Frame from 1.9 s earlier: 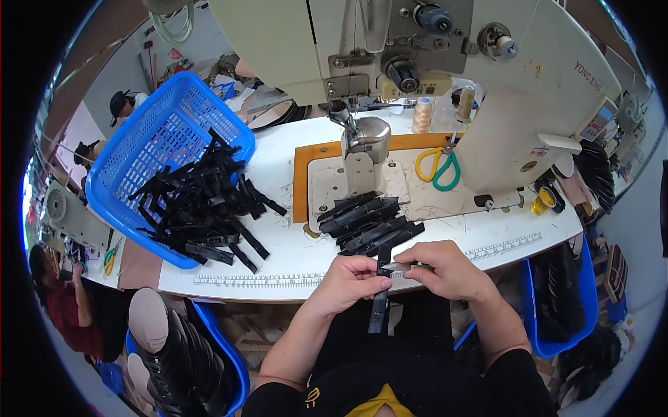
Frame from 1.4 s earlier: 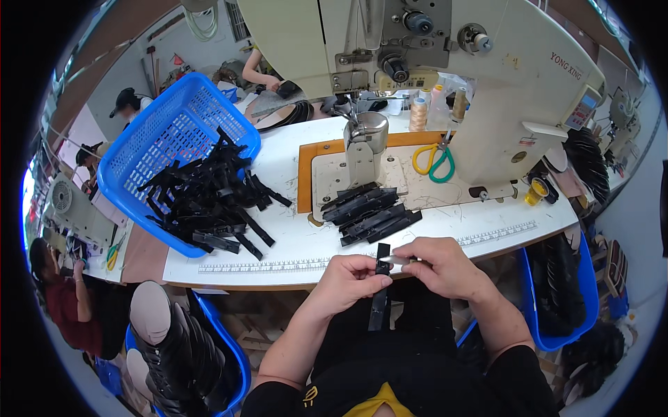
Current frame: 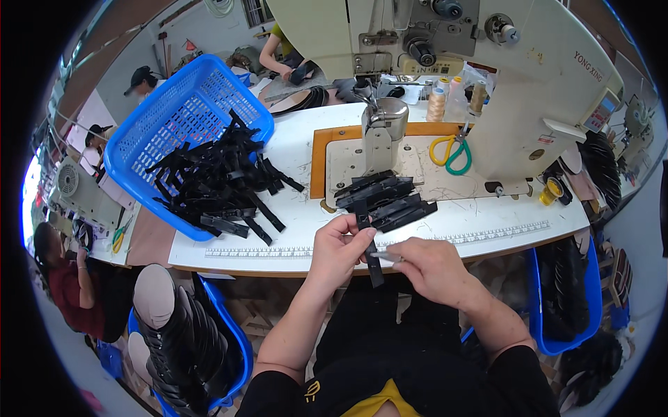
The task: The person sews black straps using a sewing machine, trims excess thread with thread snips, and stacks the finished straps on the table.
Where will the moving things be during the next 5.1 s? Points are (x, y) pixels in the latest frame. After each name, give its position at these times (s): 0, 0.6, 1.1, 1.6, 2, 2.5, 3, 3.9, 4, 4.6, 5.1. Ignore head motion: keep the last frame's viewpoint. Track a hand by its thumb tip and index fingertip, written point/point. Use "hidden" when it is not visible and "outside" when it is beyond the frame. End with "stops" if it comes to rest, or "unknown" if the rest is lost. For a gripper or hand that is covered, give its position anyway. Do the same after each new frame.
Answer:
blue and green thread snips: (390, 256) (426, 227) (474, 205) (484, 201) stops
small clear cup: (551, 191) (551, 191) (551, 191) (555, 171) (555, 180) (561, 282) hidden hidden hidden (598, 176) (561, 161)
black strap: (369, 246) (369, 216) hidden hidden hidden hidden hidden hidden hidden hidden hidden
left hand: (373, 229)/(372, 223) (370, 200)/(372, 194) (404, 158)/(396, 145) (387, 154)/(383, 151) (388, 155)/(386, 152) (398, 155)/(397, 154) (400, 156)/(398, 154) (387, 159)/(386, 157) (386, 162)/(385, 159) (392, 158)/(392, 157) (381, 160)/(380, 157)
right hand: (401, 267)/(394, 251) (432, 231)/(432, 208) (514, 187)/(526, 173) (561, 163)/(578, 163) (574, 172)/(580, 156) (629, 247)/(616, 194) (628, 251)/(621, 202) unknown

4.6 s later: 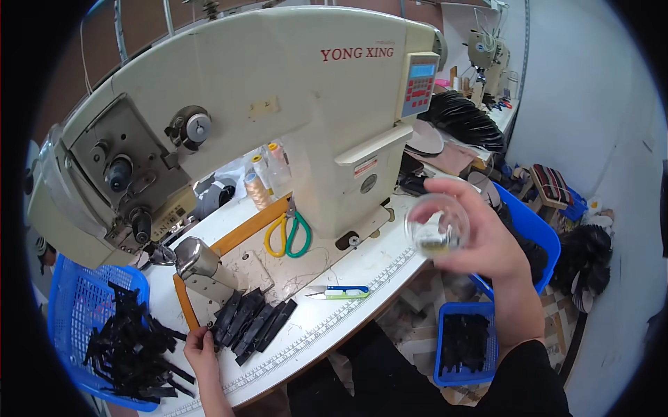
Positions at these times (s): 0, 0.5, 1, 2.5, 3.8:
blue and green thread snips: (339, 292) (339, 292) (375, 315) hidden hidden
small clear cup: (437, 226) (406, 194) (393, 205) stops
black strap: (178, 371) (178, 371) (178, 371) (231, 331) (215, 287)
left hand: (207, 334)/(207, 331) (202, 337)/(201, 334) (188, 362)/(186, 358) (121, 355)/(124, 348) (134, 265)/(133, 264)
right hand: (436, 261)/(426, 190) (398, 207)/(414, 178) (317, 381)/(310, 371) (127, 355)/(113, 347) (146, 248)/(145, 244)

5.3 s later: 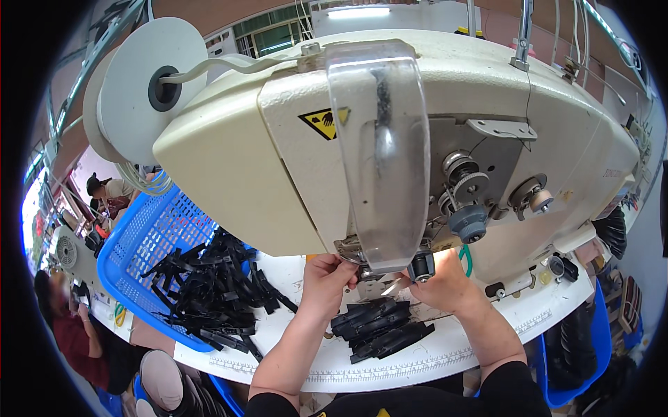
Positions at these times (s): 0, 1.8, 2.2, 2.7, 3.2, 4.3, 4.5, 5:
blue and green thread snips: (398, 285) (401, 326) (401, 324) (364, 356) (398, 342) (313, 366) (347, 351) (397, 312)
black strap: (365, 272) (366, 337) (358, 342) (330, 333) (343, 316) hidden hidden hidden
black strap: (282, 298) (282, 298) (282, 298) (282, 298) (282, 298) (335, 307) (356, 304) (369, 274)
left hand: (353, 260)/(352, 261) (372, 327)/(373, 313) (363, 334)/(358, 317) (329, 323)/(320, 308) (339, 323)/(334, 312) (281, 330)/(282, 319) (314, 323)/(319, 317) (346, 285)/(348, 291)
right hand: (408, 276)/(400, 270) (401, 335)/(401, 310) (396, 336)/(391, 320) (371, 361)/(362, 345) (393, 349)/(392, 332) (319, 364)/(309, 350) (345, 350)/(331, 339) (401, 303)/(391, 294)

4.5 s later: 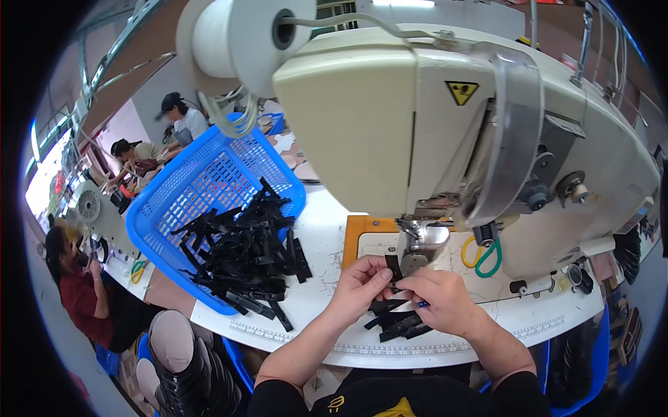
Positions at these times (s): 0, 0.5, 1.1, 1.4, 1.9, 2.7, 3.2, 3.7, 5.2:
blue and green thread snips: (415, 300) (465, 265) hidden hidden hidden (475, 256) (445, 304) (465, 247) (470, 244)
black strap: (395, 274) (431, 239) (433, 234) (434, 234) (433, 233) (450, 237) (432, 284) (436, 231) (440, 231)
left hand: (386, 271)/(390, 266) (420, 237)/(421, 242) (431, 216)/(429, 221) (433, 216)/(430, 220) (430, 212)/(431, 218) (446, 248)/(451, 250) (421, 289)/(427, 278) (429, 220)/(426, 227) (428, 218)/(428, 220)
right hand: (411, 301)/(405, 286) (467, 258)/(463, 246) (481, 213)/(477, 203) (482, 211)/(481, 199) (477, 221)/(478, 205) (476, 258)/(481, 242) (454, 298)/(443, 288) (472, 243)/(461, 223) (476, 240)/(470, 221)

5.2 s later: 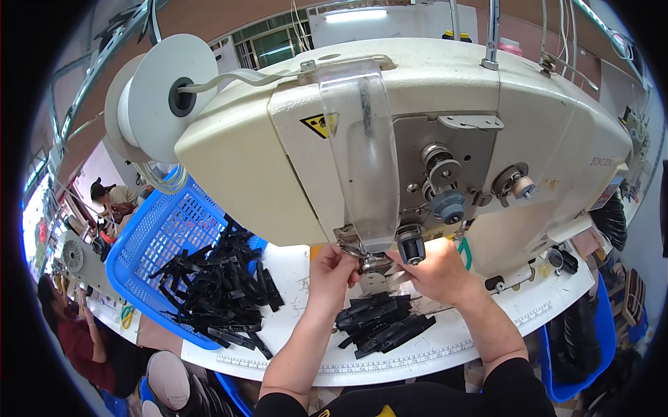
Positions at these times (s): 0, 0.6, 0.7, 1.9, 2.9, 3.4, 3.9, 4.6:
blue and green thread snips: (398, 273) (426, 302) (411, 303) (407, 294) (412, 313) (413, 326) (372, 339) (377, 294)
black strap: (373, 261) (372, 314) (377, 316) (376, 319) (391, 303) hidden hidden hidden
black strap: hidden hidden hidden hidden hidden hidden (284, 304) (359, 275)
left hand: (353, 253)/(354, 254) (364, 316)/(371, 309) (368, 318)/(375, 311) (373, 325)/(379, 310) (372, 325)/(375, 315) (273, 309)/(265, 301) (276, 320)/(273, 313) (348, 275)/(352, 273)
right hand: (406, 267)/(391, 252) (404, 299)/(410, 283) (393, 298)/(398, 283) (385, 304)/(391, 289) (404, 320)/(406, 308) (402, 332)/(408, 312) (366, 350)/(366, 331) (388, 285)/(376, 272)

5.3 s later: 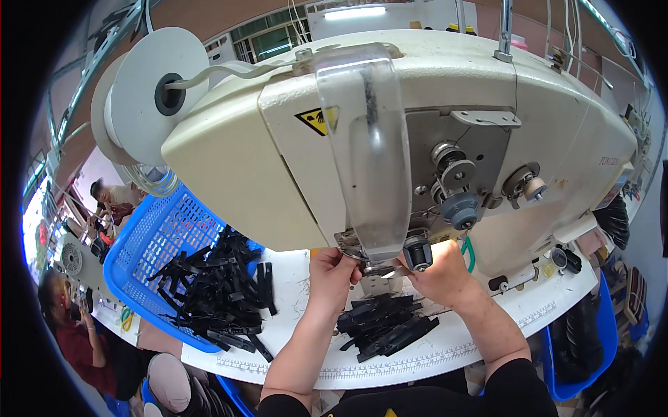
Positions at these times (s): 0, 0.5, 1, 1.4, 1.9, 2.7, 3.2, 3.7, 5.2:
blue and green thread snips: (399, 270) (395, 269) (394, 288) (402, 314) (398, 288) (399, 276) (401, 274) (398, 312) (376, 315)
black strap: (374, 266) (373, 265) (374, 274) (389, 285) (372, 273) (374, 267) (375, 270) (384, 279) (357, 326)
left hand: (354, 249)/(358, 257) (354, 251)/(357, 252) (355, 280)/(354, 274) (384, 313)/(386, 296) (359, 277)/(357, 271) (354, 254)/(354, 250) (353, 258)/(350, 259) (382, 300)/(381, 287) (358, 342)/(357, 326)
right hand: (401, 262)/(399, 252) (402, 262)/(408, 259) (410, 283)/(397, 266) (406, 316)/(390, 298) (402, 283)/(398, 276) (405, 271)/(393, 254) (410, 270)/(409, 265) (408, 303)/(392, 285) (375, 322)/(374, 309)

